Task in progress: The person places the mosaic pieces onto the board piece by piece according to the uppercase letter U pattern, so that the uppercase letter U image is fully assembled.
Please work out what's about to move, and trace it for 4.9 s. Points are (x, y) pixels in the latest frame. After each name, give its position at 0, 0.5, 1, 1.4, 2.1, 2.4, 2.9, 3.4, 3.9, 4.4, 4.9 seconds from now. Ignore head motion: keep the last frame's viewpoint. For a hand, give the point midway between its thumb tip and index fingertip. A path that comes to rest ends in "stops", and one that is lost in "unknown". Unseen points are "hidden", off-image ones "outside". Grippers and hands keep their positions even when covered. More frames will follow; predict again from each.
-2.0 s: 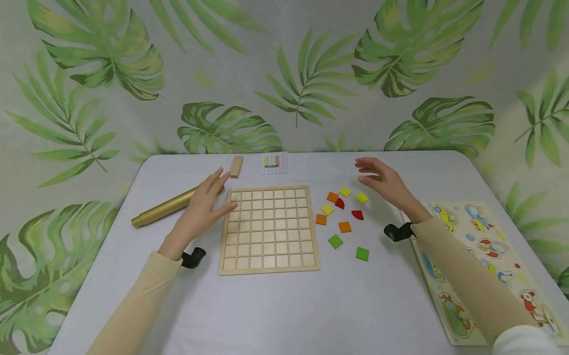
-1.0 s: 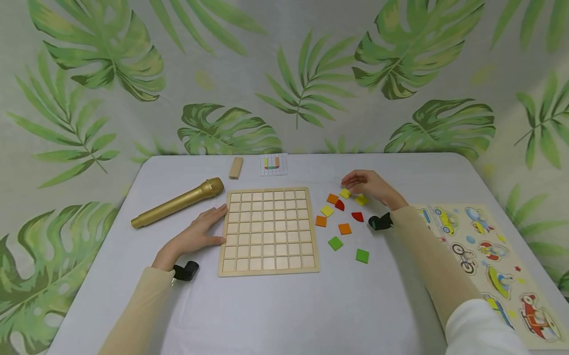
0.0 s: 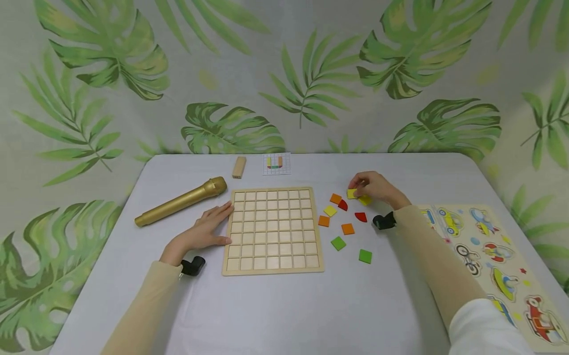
yellow square tile: (352, 193) (327, 191) (281, 196) (257, 203) (249, 205) stops
right hand: (356, 190) (331, 187) (285, 192) (261, 197) (256, 201) (260, 196) (305, 188) (357, 184) (375, 186) (368, 194) (367, 199)

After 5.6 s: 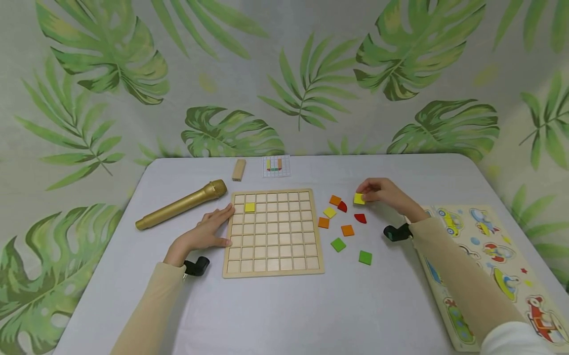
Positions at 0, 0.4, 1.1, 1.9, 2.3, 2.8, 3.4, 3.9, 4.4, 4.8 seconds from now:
yellow square tile: (359, 198) (330, 197) (280, 199) (249, 215) stops
right hand: (362, 194) (333, 192) (285, 195) (254, 211) (255, 214) (277, 201) (322, 196) (332, 199) (332, 208) (332, 210)

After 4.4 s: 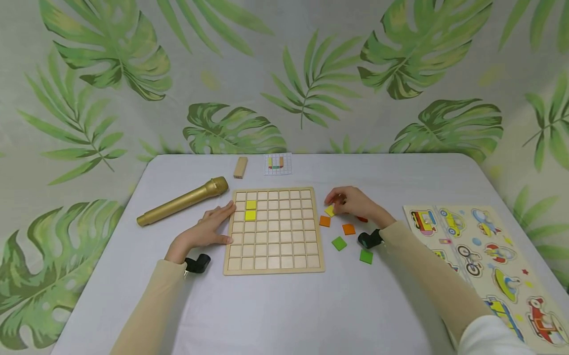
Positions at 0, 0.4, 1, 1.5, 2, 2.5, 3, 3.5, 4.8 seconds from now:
yellow square tile: (330, 210) (331, 210) (331, 209) (311, 208) (277, 213) (257, 218) (250, 223) stops
right hand: (333, 207) (333, 208) (335, 208) (313, 204) (280, 209) (261, 213) (255, 218) (254, 223) (343, 193)

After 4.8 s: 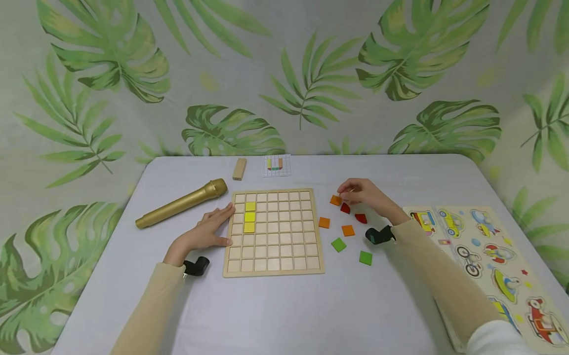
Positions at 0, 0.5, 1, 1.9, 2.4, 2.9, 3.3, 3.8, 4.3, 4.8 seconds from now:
red quarter-circle tile: (345, 208) (345, 208) (345, 207) (335, 207) (299, 219) (264, 231) (249, 237) stops
right hand: (342, 194) (350, 200) (347, 207) (335, 206) (302, 216) (268, 227) (254, 233) (256, 235) (262, 229) (307, 220)

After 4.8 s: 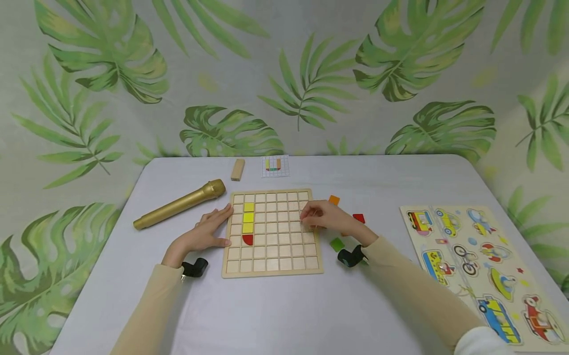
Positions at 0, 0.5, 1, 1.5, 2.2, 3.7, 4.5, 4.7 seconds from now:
green square tile: (337, 244) (337, 244) (337, 244) (337, 244) (338, 246) (262, 238) stops
right hand: (305, 220) (335, 218) (341, 226) (342, 237) (342, 244) (266, 234) (270, 231) (285, 229)

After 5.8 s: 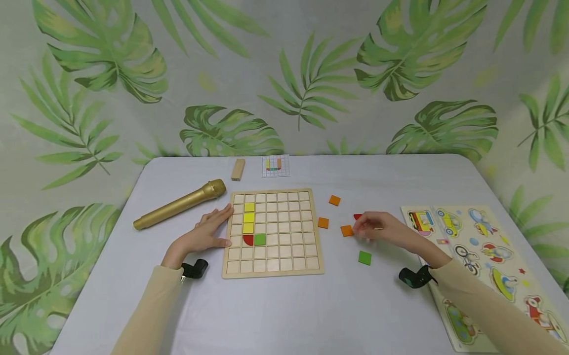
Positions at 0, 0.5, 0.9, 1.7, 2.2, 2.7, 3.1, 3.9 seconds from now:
green square tile: (365, 257) (365, 257) (365, 257) (348, 239) (313, 227) (281, 230) (273, 236) (272, 239)
right hand: (359, 232) (367, 240) (365, 251) (350, 238) (316, 224) (285, 227) (276, 232) (276, 233)

